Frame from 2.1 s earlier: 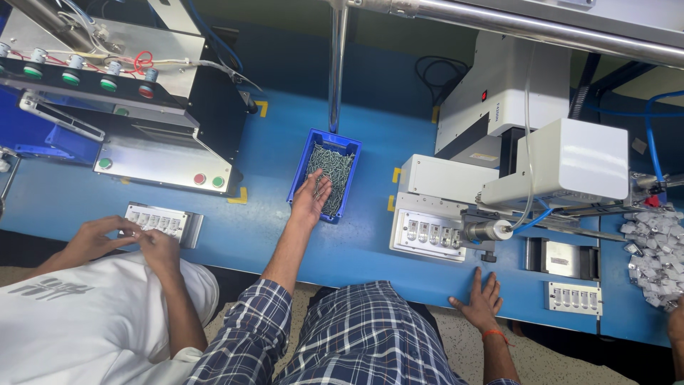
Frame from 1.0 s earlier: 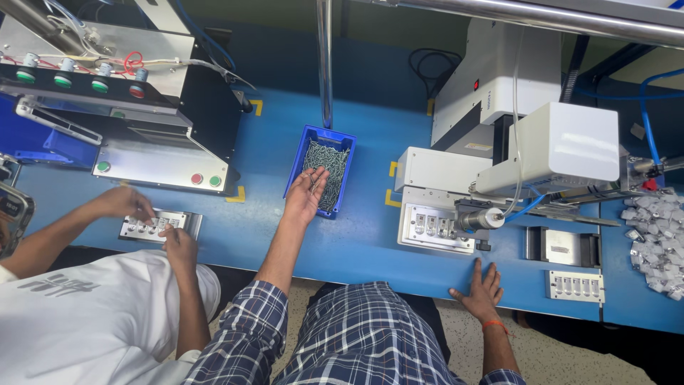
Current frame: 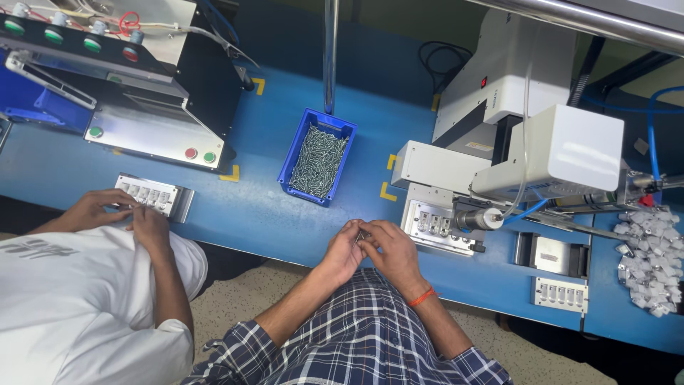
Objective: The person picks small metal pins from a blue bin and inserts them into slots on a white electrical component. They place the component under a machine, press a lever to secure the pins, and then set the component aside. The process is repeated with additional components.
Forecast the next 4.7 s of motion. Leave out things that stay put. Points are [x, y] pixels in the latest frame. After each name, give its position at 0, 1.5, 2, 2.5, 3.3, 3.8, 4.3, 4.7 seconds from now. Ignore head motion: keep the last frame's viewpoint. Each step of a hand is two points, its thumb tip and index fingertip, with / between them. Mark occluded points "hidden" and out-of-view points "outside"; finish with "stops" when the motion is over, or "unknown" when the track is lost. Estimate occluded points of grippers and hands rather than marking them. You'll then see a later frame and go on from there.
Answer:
handful of small metal pins: [360, 234] hidden hidden [390, 271] [412, 270] [389, 267] [387, 266] [403, 267]
left hand: [353, 220]/[366, 223] [339, 235]/[349, 238] [335, 244]/[344, 254] [390, 272]/[400, 266] [413, 271]/[418, 261] [394, 266]/[398, 262] [390, 268]/[395, 261] [402, 271]/[407, 257]
right hand: [361, 243]/[362, 225] [342, 198]/[349, 183] [400, 282]/[399, 278] [404, 279]/[404, 263] [429, 273]/[429, 267] [438, 233]/[440, 227] [434, 230]/[437, 228] [415, 275]/[414, 261]

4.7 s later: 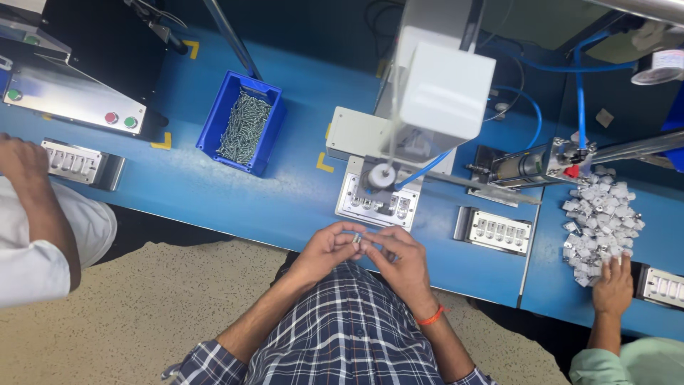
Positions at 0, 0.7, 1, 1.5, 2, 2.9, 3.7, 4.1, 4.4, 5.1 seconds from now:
handful of small metal pins: [357, 240] [352, 238] [351, 233] [341, 214] [340, 223] [337, 216] [344, 214] stops
left hand: [358, 244]/[365, 230] [353, 239]/[361, 232] [354, 236]/[359, 237] [342, 218]/[350, 218] [345, 227]/[353, 226] [336, 219]/[341, 216] [343, 219]/[350, 212] [344, 225]/[349, 231] [341, 227]/[347, 230] [347, 228]/[347, 222]
right hand: [366, 248]/[366, 233] [359, 242]/[358, 233] [358, 236]/[356, 228] [380, 215]/[382, 206] [372, 211]/[374, 203] [367, 204]/[369, 201] [358, 214]/[357, 211] [357, 220]/[354, 218] [359, 215]/[356, 212] [366, 208]/[363, 204]

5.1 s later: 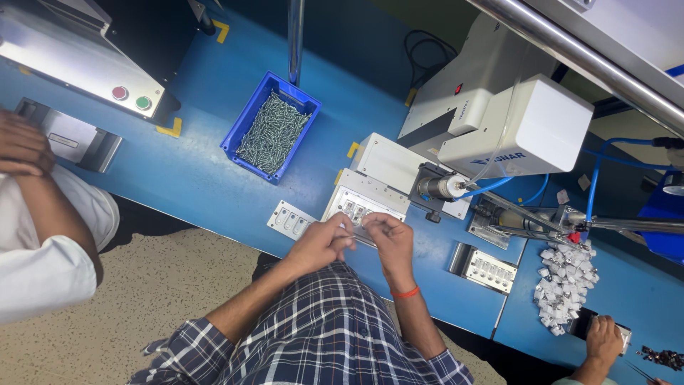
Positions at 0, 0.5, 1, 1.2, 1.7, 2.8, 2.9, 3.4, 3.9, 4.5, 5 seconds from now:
white five-slot fixture with components: [367, 214] [367, 214] [367, 214] [367, 214] [367, 214] [313, 181] [284, 159] [263, 143] stops
white five-slot fixture plate: [296, 222] [296, 222] [296, 222] [296, 222] [296, 222] [296, 222] [296, 222] [297, 226] [328, 243] [474, 305] [481, 305]
handful of small metal pins: [347, 228] [325, 227] [328, 225] [333, 224] hidden hidden hidden hidden hidden hidden hidden
left hand: [348, 240]/[348, 234] [337, 228]/[338, 226] [341, 224]/[343, 223] [341, 225]/[346, 224] [338, 216]/[345, 215] [262, 232]/[266, 235] [262, 234]/[262, 232] [273, 236]/[259, 230] [258, 233]/[239, 232] [248, 223]/[226, 220] [285, 237]/[269, 214]
right hand: [369, 223]/[366, 218] [363, 217]/[366, 212] [365, 215]/[367, 210] [360, 219]/[363, 208] [363, 215]/[364, 207] [318, 201]/[330, 161] [289, 177]/[299, 140] [267, 204]/[261, 183] [330, 260]/[321, 234] [464, 306]/[464, 284] [460, 264]/[466, 234]

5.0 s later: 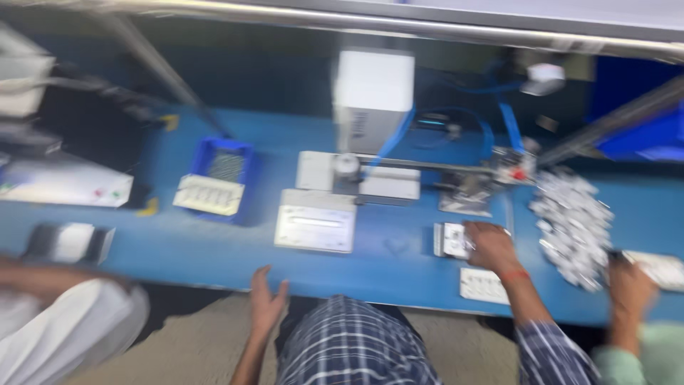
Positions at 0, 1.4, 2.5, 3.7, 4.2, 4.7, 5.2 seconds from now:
white five-slot fixture with components: [472, 242] [326, 230] stops
left hand: [287, 279]/[268, 263] [307, 280]/[284, 242] [260, 244]/[257, 239] [247, 181]/[249, 177] [238, 179]/[250, 174] [242, 182]/[250, 183] [248, 188]/[248, 175]
right hand: [469, 252]/[462, 221] [393, 132]/[401, 115] [392, 264]/[388, 275] [402, 259]/[399, 272] stops

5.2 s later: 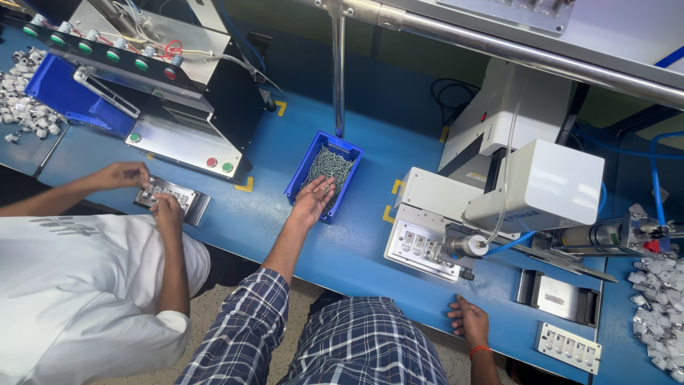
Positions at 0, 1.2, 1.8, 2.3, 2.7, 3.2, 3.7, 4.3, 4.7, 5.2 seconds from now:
handful of small metal pins: [320, 194] [317, 191] [312, 188] [327, 216] [397, 284] [395, 286] [383, 282] [392, 281] stops
left hand: [326, 183]/[327, 171] [322, 184]/[322, 178] [321, 179]/[321, 172] [327, 200]/[333, 196] [397, 278]/[403, 280] [404, 277]/[413, 285] [390, 280]/[395, 277] [399, 277]/[406, 282] [405, 284]/[411, 288] [400, 281]/[408, 286]
right hand: [457, 293]/[450, 303] [458, 293]/[450, 304] [458, 295]/[451, 303] [443, 301]/[441, 301] [409, 298]/[414, 286] [444, 292]/[448, 289] [454, 266]/[457, 258] [457, 267]/[460, 262] [466, 271]/[472, 265] [472, 273]/[474, 266]

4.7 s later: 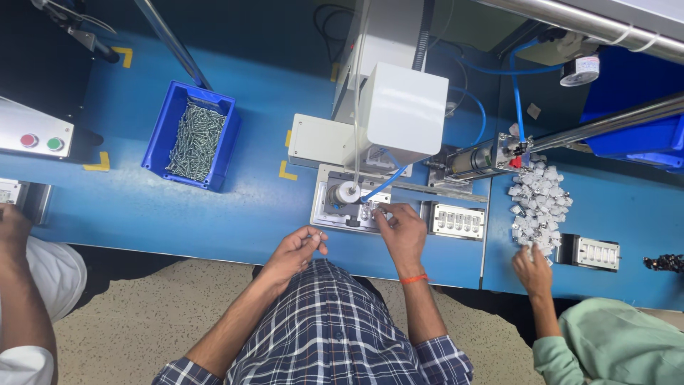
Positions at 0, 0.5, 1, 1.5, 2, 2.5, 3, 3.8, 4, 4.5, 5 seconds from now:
handful of small metal pins: [310, 241] [308, 240] [324, 244] [346, 247] [301, 241] [285, 238] [305, 230] [281, 222] [283, 223] [313, 221] hidden
left hand: [318, 237]/[326, 240] [314, 235]/[324, 238] [332, 244]/[338, 247] [347, 245]/[349, 253] [306, 245]/[314, 228] [297, 239]/[299, 231] [312, 241]/[309, 221] [293, 222]/[290, 209] [294, 225]/[291, 207] [315, 226]/[315, 202] [221, 176]/[222, 158]
right hand: [376, 212]/[381, 206] [383, 212]/[384, 205] [377, 217]/[385, 214] [357, 248]/[357, 241] [344, 214]/[347, 207] [340, 210]/[341, 204] [312, 241]/[311, 232] [333, 211]/[335, 207] [330, 208]/[331, 205] [318, 227]/[318, 218] [323, 209]/[325, 206]

